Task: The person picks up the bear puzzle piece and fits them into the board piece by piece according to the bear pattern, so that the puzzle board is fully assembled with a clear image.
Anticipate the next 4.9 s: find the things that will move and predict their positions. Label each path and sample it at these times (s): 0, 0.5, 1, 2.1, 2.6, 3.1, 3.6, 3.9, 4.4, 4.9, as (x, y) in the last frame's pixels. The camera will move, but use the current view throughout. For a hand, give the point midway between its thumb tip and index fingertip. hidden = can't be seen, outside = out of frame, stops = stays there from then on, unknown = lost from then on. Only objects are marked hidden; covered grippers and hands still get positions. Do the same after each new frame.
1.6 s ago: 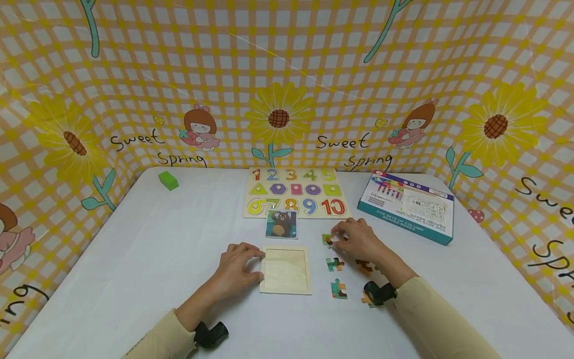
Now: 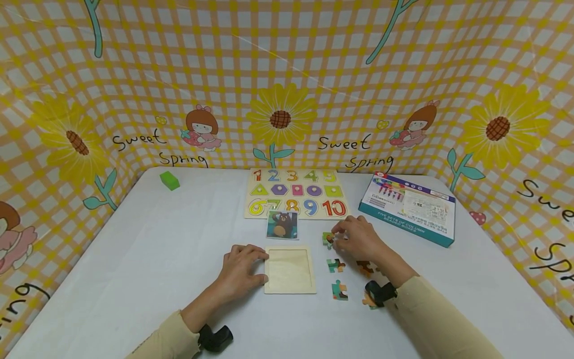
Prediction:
green corner puzzle piece: (329, 237) (315, 239) (296, 247) (277, 255) stops
right hand: (347, 238) (333, 239) (316, 247) (297, 255) (296, 257) (295, 256) (295, 255) (295, 255) (310, 247) (350, 240)

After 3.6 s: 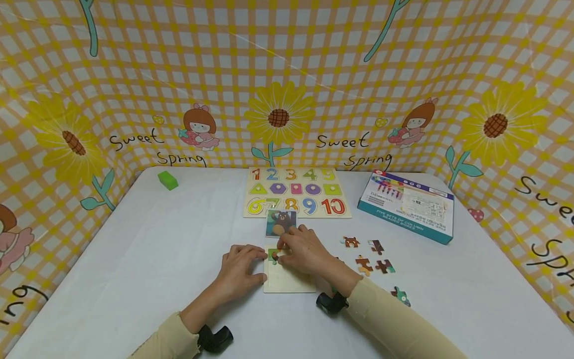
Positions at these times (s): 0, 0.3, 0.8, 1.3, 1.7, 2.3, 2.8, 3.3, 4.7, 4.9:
brown bear face puzzle piece: (351, 242) (351, 242) (351, 242) (351, 242) (351, 242) (351, 242) (350, 242) (350, 242) (334, 240) (322, 244)
right hand: (295, 254) (294, 254) (310, 246) (349, 239) (363, 238) (367, 239) (367, 241) (367, 241) (351, 241) (340, 245)

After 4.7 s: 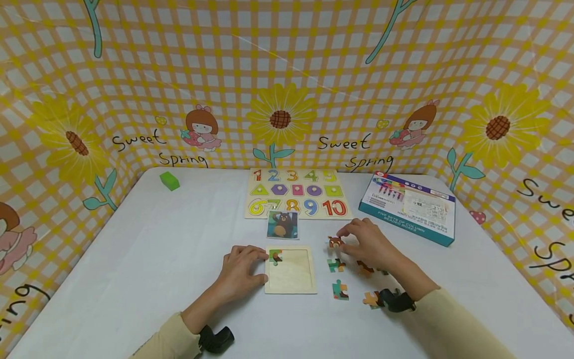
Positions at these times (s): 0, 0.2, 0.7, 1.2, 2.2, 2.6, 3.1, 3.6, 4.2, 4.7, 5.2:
brown bear face puzzle piece: (335, 241) (323, 245) (295, 253) (288, 254) stops
right hand: (352, 242) (341, 246) (315, 252) (307, 254) (307, 255) (307, 256) (307, 256) (307, 256) (307, 257) (307, 257) (314, 249)

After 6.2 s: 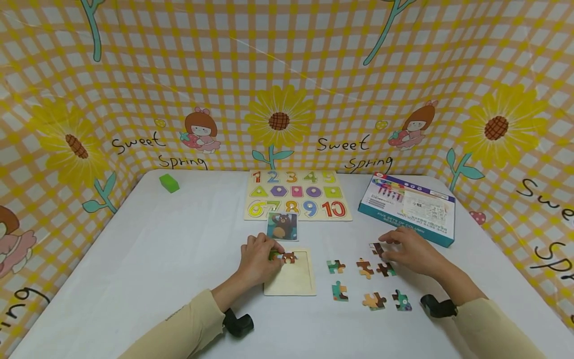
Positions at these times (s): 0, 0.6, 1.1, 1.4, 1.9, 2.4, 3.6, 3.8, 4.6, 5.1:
dark purple corner puzzle piece: (378, 248) (377, 248) (378, 249) (377, 249) (376, 248) (348, 250) (302, 256) stops
right hand: (393, 247) (394, 247) (394, 247) (394, 248) (392, 248) (366, 250) (320, 256) stops

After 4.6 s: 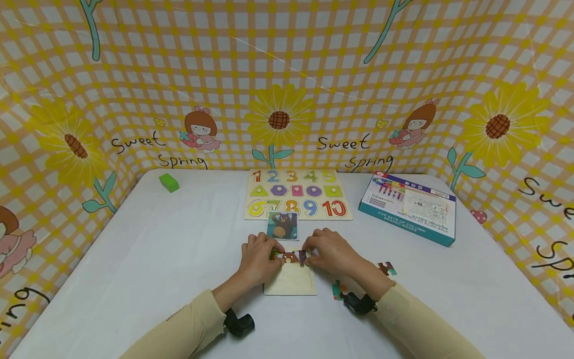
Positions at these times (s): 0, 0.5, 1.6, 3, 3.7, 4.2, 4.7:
left hand: (299, 255) (299, 255) (299, 255) (283, 266) stops
right hand: (319, 256) (319, 256) (316, 257) (316, 257) (319, 253) (341, 255) (353, 263)

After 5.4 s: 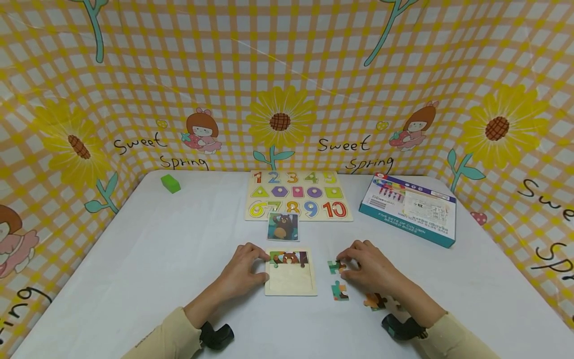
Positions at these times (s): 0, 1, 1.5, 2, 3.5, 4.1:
teal and brown edge puzzle piece: (337, 266) (336, 265) (330, 260) (314, 257) (278, 268) (277, 269)
right hand: (354, 265) (353, 264) (348, 259) (332, 257) (298, 265) (296, 267)

